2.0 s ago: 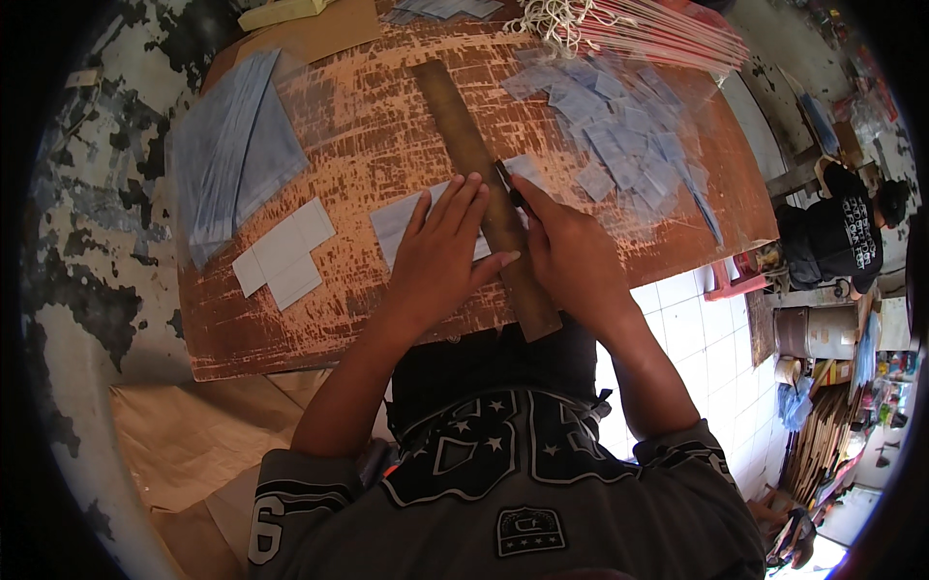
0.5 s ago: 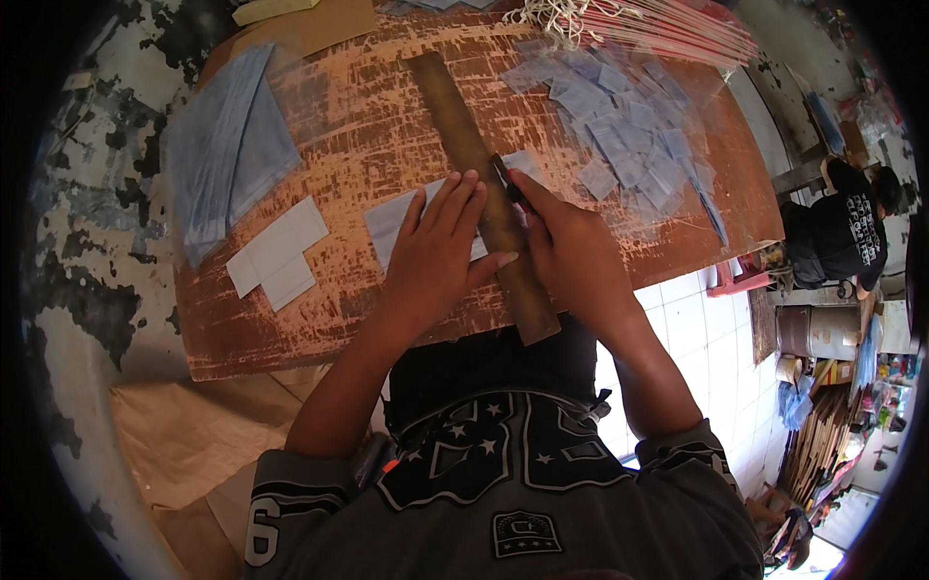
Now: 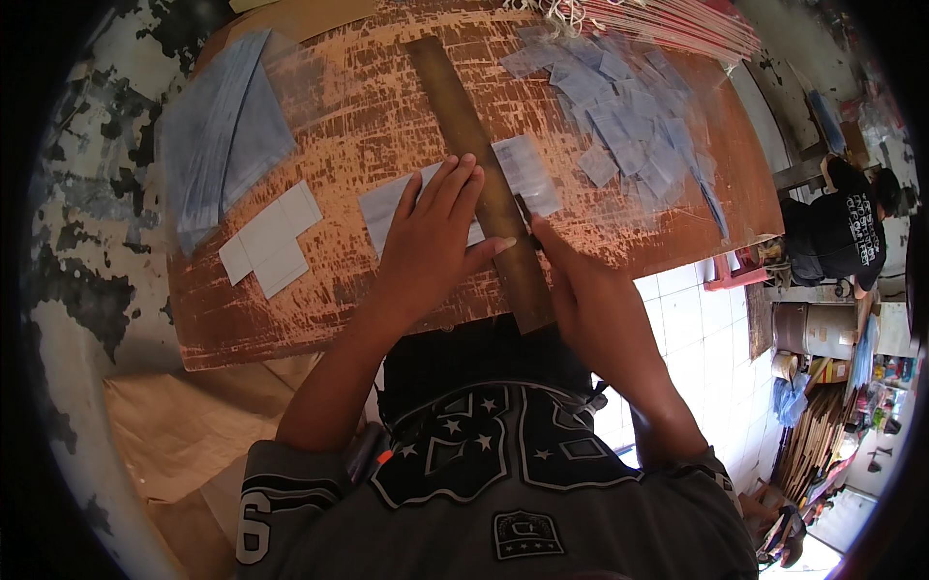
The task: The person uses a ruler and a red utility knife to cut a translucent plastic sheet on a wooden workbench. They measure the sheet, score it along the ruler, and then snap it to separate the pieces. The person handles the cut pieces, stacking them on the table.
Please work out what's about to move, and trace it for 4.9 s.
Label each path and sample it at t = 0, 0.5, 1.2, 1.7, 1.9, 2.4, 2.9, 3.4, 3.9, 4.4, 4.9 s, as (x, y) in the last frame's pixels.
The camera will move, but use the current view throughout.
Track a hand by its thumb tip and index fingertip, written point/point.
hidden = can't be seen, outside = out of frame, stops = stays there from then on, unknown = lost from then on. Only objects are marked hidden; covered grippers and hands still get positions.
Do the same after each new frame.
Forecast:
red utility knife: (533, 232) (547, 198) (509, 176) (541, 260) (555, 249) (512, 174) (510, 176) (543, 267) (523, 174) (508, 177) (554, 261)
right hand: (553, 276)/(542, 221) (568, 236)/(559, 182) (526, 211)/(517, 162) (568, 304)/(552, 253) (581, 295)/(567, 241) (528, 207)/(521, 161) (518, 221)/(519, 158) (568, 330)/(554, 261) (536, 197)/(528, 154) (530, 210)/(515, 165) (578, 306)/(568, 243)

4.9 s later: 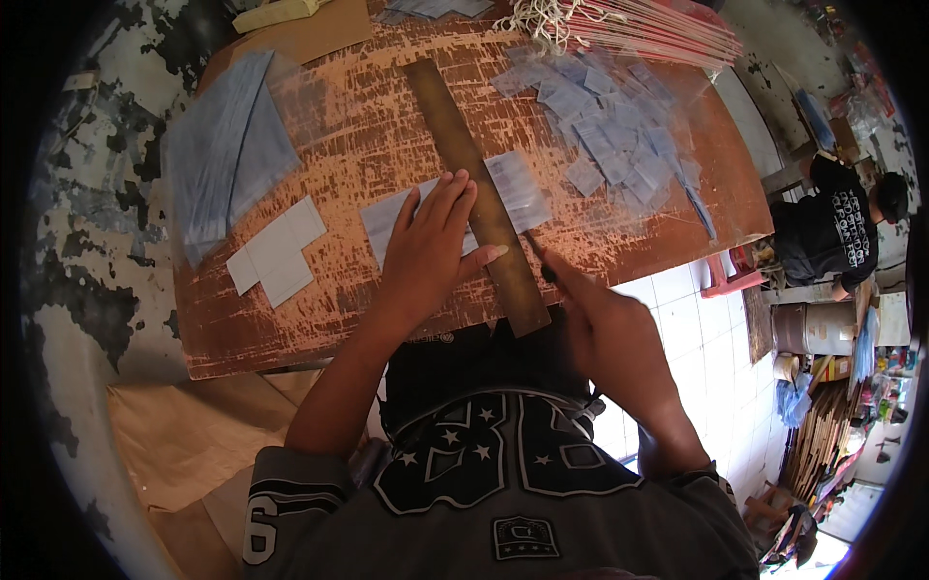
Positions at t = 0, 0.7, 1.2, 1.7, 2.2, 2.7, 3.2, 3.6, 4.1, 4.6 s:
red utility knife: (546, 268) (504, 189) (537, 275) (565, 288) (553, 310) (553, 303) (569, 304) (569, 304) (573, 295) (582, 290)
left hand: (499, 254)/(468, 183) (501, 254)/(470, 184) (499, 255)/(469, 184) (500, 255)/(473, 183) (494, 254)/(468, 181) (468, 227)/(456, 175) (473, 235)/(462, 183) (475, 236)/(464, 184) (406, 194)/(408, 167) (347, 234)/(342, 217)
right hand: (571, 310)/(558, 251) (520, 217)/(511, 175) (566, 328)/(548, 269) (560, 306)/(568, 287) (541, 320)/(556, 318) (522, 325)/(533, 323) (535, 320)/(546, 318) (536, 320)/(549, 318) (537, 316)/(551, 311) (544, 314)/(558, 312)

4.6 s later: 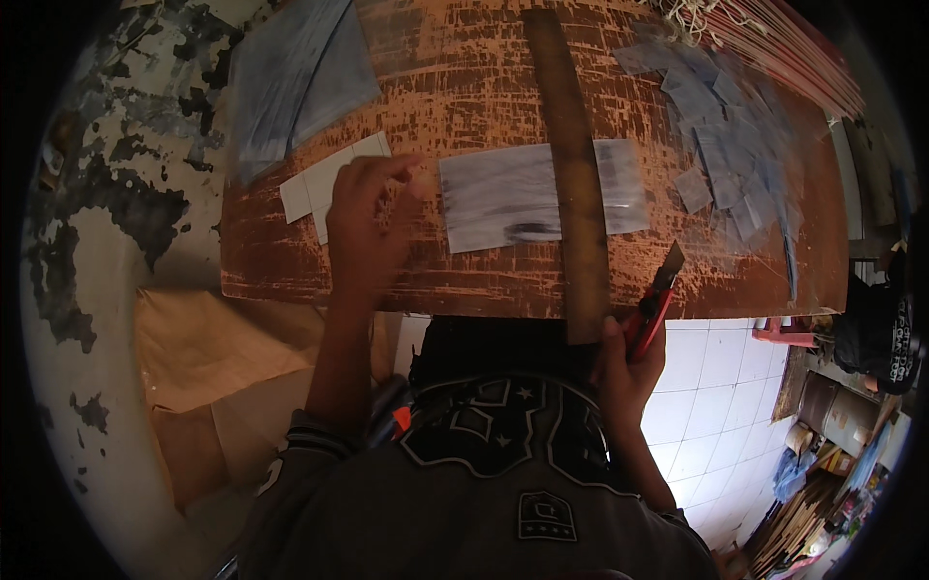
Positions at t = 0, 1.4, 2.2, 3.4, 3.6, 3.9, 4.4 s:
long brown metal ruler: (575, 167) (565, 168) (550, 168) stops
red utility knife: (653, 307) (638, 305) (630, 308) stops
left hand: (418, 182)/(416, 162) (527, 208)/(525, 150) (571, 228)/(561, 151) unknown

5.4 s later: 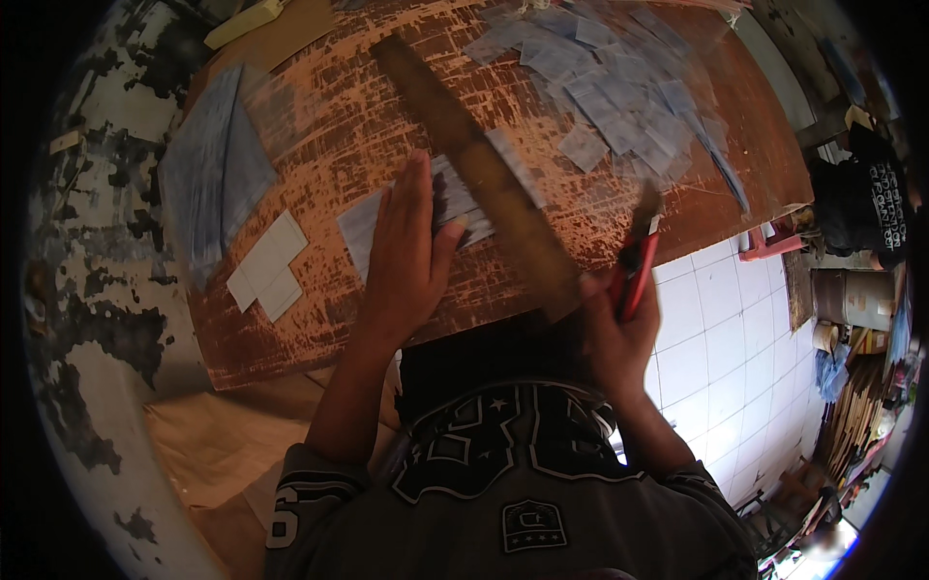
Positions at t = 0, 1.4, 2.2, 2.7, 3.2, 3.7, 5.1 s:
long brown metal ruler: (488, 173) (537, 92) stops
red utility knife: (636, 261) (728, 223) (710, 230) (693, 229) (606, 218) (542, 201) (541, 192)
folded translucent plastic sheet: (441, 202) (449, 211) (449, 222) (451, 226) (439, 184) (442, 198) (430, 192)
left hand: (458, 223)/(423, 156) (464, 196)/(433, 153) (457, 194)/(421, 180) (464, 202)/(426, 180) (449, 192)/(431, 169) (458, 196)/(440, 177) (451, 168)/(435, 163)
right hand: (586, 279)/(603, 272) (697, 232)/(698, 229) (680, 244)/(687, 233) (673, 243)/(664, 239) (585, 243)/(593, 210) (523, 227)/(536, 191) (525, 217)/(532, 196)

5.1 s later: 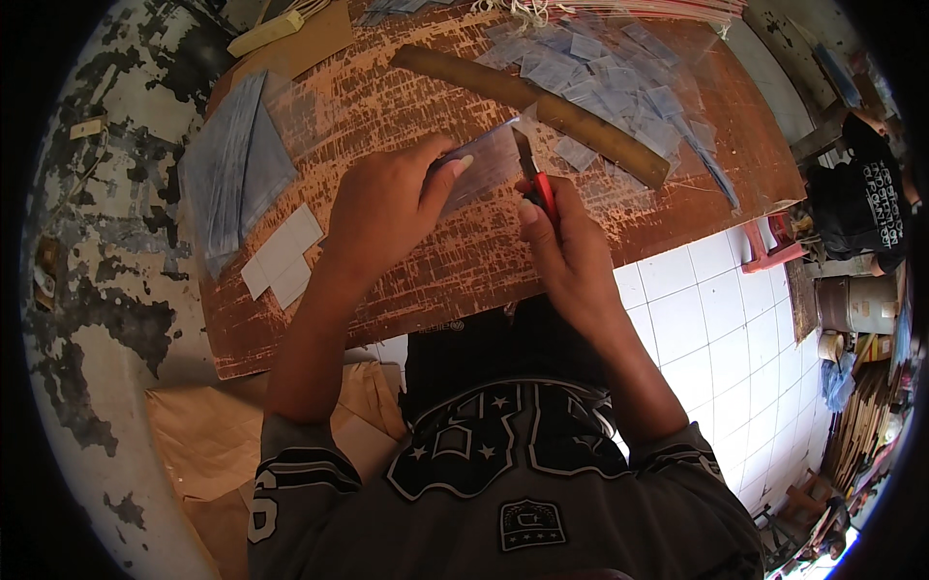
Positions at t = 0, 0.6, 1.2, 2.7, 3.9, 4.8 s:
red utility knife: (539, 186) (513, 185) (511, 186) (511, 188) (532, 157) (604, 173)
folded translucent plastic sheet: (440, 186) (441, 192) (442, 193) (441, 196) (432, 182) (443, 212)
left hand: (458, 163)/(445, 161) (464, 170)/(452, 175) (465, 171)/(450, 180) (460, 178)/(455, 174) (450, 164)/(449, 156) (434, 164)/(435, 143)
right hand: (525, 206)/(532, 190) (500, 198)/(517, 193) (498, 201)/(515, 194) (494, 203)/(516, 199) (512, 176)/(530, 180) (594, 184)/(609, 168)

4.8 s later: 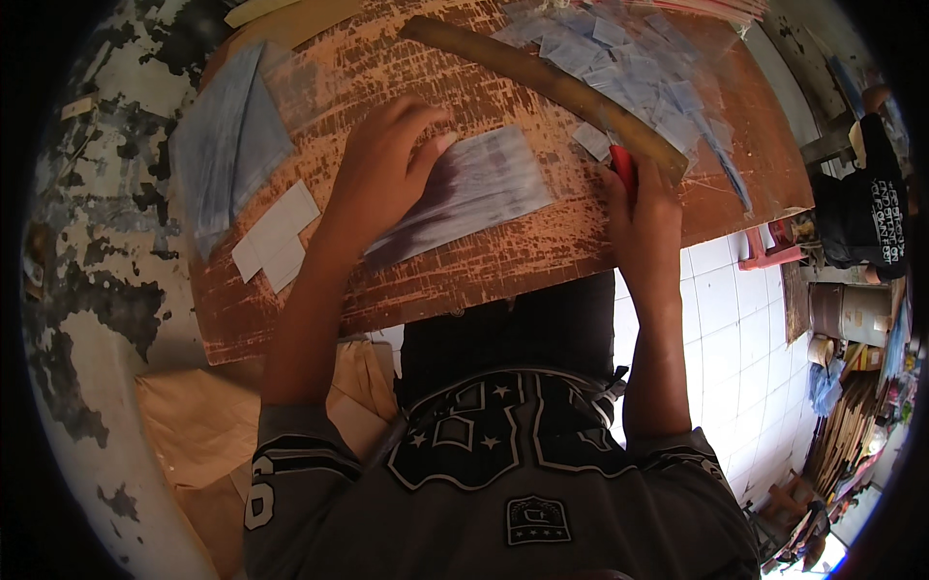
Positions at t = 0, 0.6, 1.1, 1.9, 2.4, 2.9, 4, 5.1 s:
long brown metal ruler: (555, 83) (555, 83) (555, 83) (555, 83) (555, 83) (555, 83) (555, 83) (527, 66)
red utility knife: (621, 164) (602, 180) (601, 180) (574, 184) (576, 182) (583, 163) (596, 145) (622, 90)
left hand: (443, 143)/(444, 121) (426, 249)/(425, 197) (410, 235)/(407, 190) (367, 269)/(353, 239) (366, 270)/(341, 230) (360, 270)/(336, 226) (360, 269)/(340, 226) (352, 251)/(332, 212)
right hand: (611, 175)/(626, 159) (590, 189)/(612, 165) (591, 188)/(611, 164) (546, 190)/(560, 161) (548, 189)/(558, 161) (546, 174)/(546, 158) (557, 157)/(555, 154) (617, 100)/(634, 72)

